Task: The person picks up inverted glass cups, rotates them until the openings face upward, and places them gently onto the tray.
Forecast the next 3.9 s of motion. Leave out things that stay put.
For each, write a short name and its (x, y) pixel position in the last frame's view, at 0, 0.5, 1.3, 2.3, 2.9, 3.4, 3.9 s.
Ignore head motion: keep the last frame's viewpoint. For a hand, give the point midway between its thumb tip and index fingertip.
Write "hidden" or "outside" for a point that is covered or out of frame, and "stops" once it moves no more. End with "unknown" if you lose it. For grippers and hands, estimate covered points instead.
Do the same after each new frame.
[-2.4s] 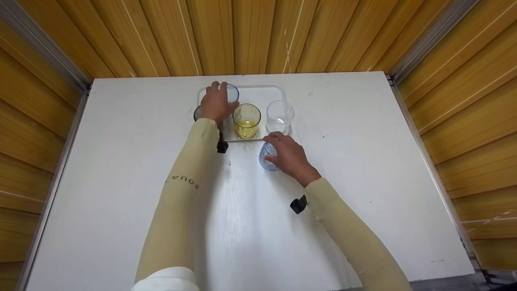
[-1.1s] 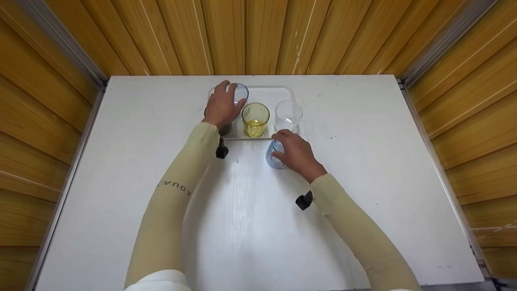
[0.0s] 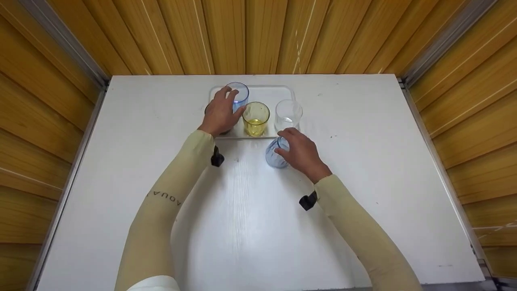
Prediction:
blue glass cup: (278, 153) (278, 152) (277, 149) (278, 143) (280, 137) (281, 135) (283, 134)
left hand: (246, 102) (248, 106) (252, 112) (254, 120) (260, 128) (265, 133) (268, 136)
right hand: (281, 145) (282, 144) (283, 139) (287, 135) (291, 129) (295, 127) (298, 126)

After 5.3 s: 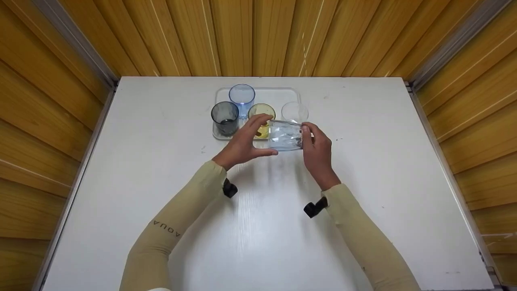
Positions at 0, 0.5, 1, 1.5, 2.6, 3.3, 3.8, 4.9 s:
blue glass cup: (287, 136) (289, 137) (289, 136) (288, 136) (280, 126) (276, 118) (275, 112) (273, 99)
left hand: (281, 137) (283, 136) (283, 135) (283, 135) (279, 127) (278, 119) (279, 112) (278, 101)
right hand: (307, 128) (311, 128) (311, 129) (310, 128) (308, 129) (305, 134) (304, 136) (302, 140)

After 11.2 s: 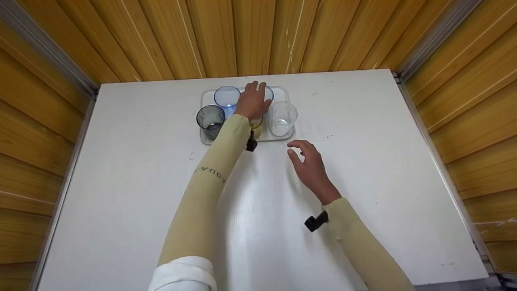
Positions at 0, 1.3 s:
right hand: (292, 150) (287, 140)

